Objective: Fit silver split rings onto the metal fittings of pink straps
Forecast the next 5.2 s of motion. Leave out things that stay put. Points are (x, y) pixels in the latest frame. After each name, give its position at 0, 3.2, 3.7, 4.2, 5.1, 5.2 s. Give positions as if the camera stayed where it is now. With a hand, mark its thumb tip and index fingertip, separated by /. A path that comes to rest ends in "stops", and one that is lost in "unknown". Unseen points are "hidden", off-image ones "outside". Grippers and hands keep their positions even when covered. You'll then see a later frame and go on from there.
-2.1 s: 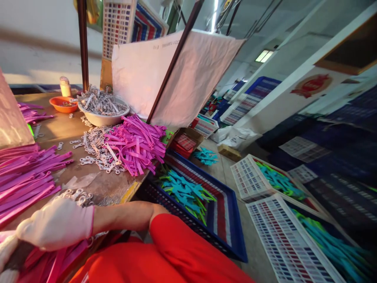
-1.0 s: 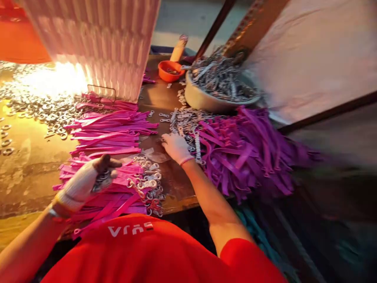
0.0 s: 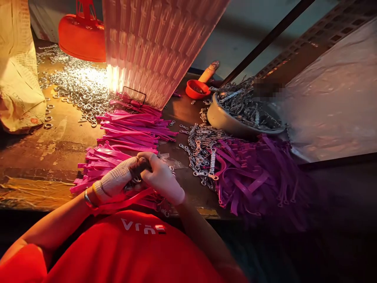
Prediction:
handful of silver rings: hidden hidden hidden (108, 159) (125, 176) (127, 178)
pink strap: (121, 204) (145, 191) (141, 151) hidden hidden hidden
right hand: (145, 168)/(138, 155) (149, 156)/(143, 147) (146, 165)/(142, 166) (171, 160)/(175, 162) (150, 166)/(146, 156) (149, 168)/(143, 159)

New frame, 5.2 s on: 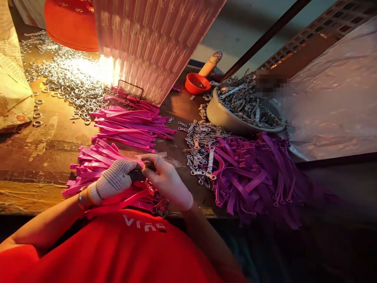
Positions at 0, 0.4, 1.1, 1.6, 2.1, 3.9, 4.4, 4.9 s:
handful of silver rings: (121, 182) (130, 191) (128, 189) hidden hidden hidden (114, 172) (125, 184)
pink strap: (121, 204) (123, 205) (123, 205) (126, 201) (134, 189) (135, 149) hidden hidden
left hand: (141, 175)/(145, 177) (144, 175)/(141, 181) (138, 169)/(135, 176) (141, 169)/(135, 181) (153, 152)/(145, 161) (141, 175)/(142, 181) (127, 155)/(129, 157) (141, 169)/(137, 179)
right hand: (144, 170)/(138, 160) (143, 174)/(143, 163) (142, 171)/(141, 161) (143, 172)/(140, 174) (150, 163)/(150, 170) (142, 178)/(146, 174) (184, 151)/(183, 149) (160, 162)/(153, 154)

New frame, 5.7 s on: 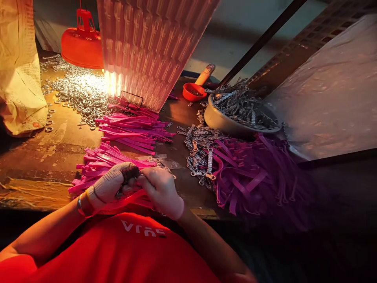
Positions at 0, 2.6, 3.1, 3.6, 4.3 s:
pink strap: (128, 200) (148, 158) (129, 168) hidden hidden
silver metal fitting: hidden hidden hidden (191, 157) (177, 166)
right hand: (139, 177)/(141, 184) (141, 170)/(138, 174) (150, 178)/(155, 178) (187, 158)/(190, 160) (182, 166)/(180, 165)

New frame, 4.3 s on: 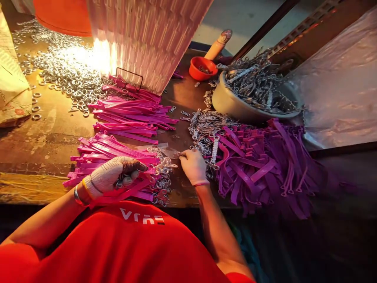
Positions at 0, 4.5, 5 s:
right hand: (183, 156)/(181, 155) (142, 163)/(150, 158) (205, 141)/(204, 143)

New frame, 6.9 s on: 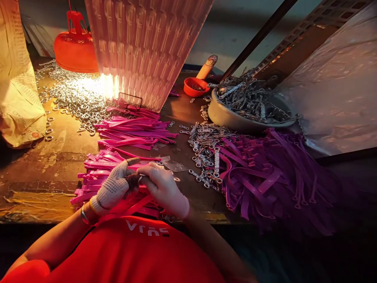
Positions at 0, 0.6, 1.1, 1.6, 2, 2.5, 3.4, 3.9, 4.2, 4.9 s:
pink strap: (135, 207) (141, 199) hidden hidden hidden hidden hidden hidden hidden hidden
pink strap: hidden hidden hidden hidden (149, 155) (121, 156) (121, 156) (136, 166) hidden hidden
silver metal fitting: hidden hidden (176, 163) (174, 151) (156, 155) hidden hidden hidden hidden hidden
silver metal fitting: hidden hidden hidden hidden hidden hidden hidden hidden (169, 161) (153, 163)
left hand: (141, 173)/(139, 161) (150, 165)/(150, 165) (175, 152)/(179, 154) (157, 154)/(156, 155) (141, 163)/(150, 156) (136, 172)/(130, 187) (128, 184)/(134, 184) (122, 174)/(127, 178) (108, 159)/(114, 153) (138, 163)/(136, 176)
right hand: (143, 176)/(137, 174) (148, 174)/(151, 181) (174, 163)/(171, 171) (178, 152)/(172, 151) (159, 155)/(153, 150) (141, 177)/(137, 175) (139, 181)/(138, 174) (139, 183)/(148, 178) (170, 166)/(174, 163) (159, 168)/(153, 161)

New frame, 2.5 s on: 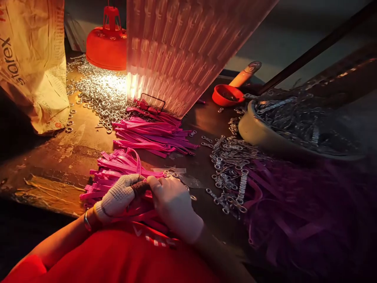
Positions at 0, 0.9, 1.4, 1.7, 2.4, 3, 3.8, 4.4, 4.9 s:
handful of silver rings: hidden hidden hidden hidden (138, 190) hidden hidden (119, 161) (113, 179)
pink strap: (137, 160) (136, 159) (150, 173) hidden hidden hidden hidden hidden hidden
pink strap: hidden hidden hidden hidden hidden hidden (145, 143) (135, 149) (138, 170)
silver metal fitting: hidden hidden hidden (188, 174) (171, 174) hidden hidden hidden hidden
left hand: (151, 181)/(142, 195) (140, 190)/(146, 191) (135, 179)/(140, 184) (124, 161)/(129, 155) (155, 171)/(150, 184) (155, 185)/(147, 194) unknown
right hand: (155, 186)/(150, 182) (151, 189)/(151, 181) (151, 191)/(162, 188) (189, 180)/(193, 176) (177, 182)/(172, 172) (155, 189)/(152, 188) (154, 154)/(153, 155) (142, 167)/(147, 169) (146, 175)/(138, 169)

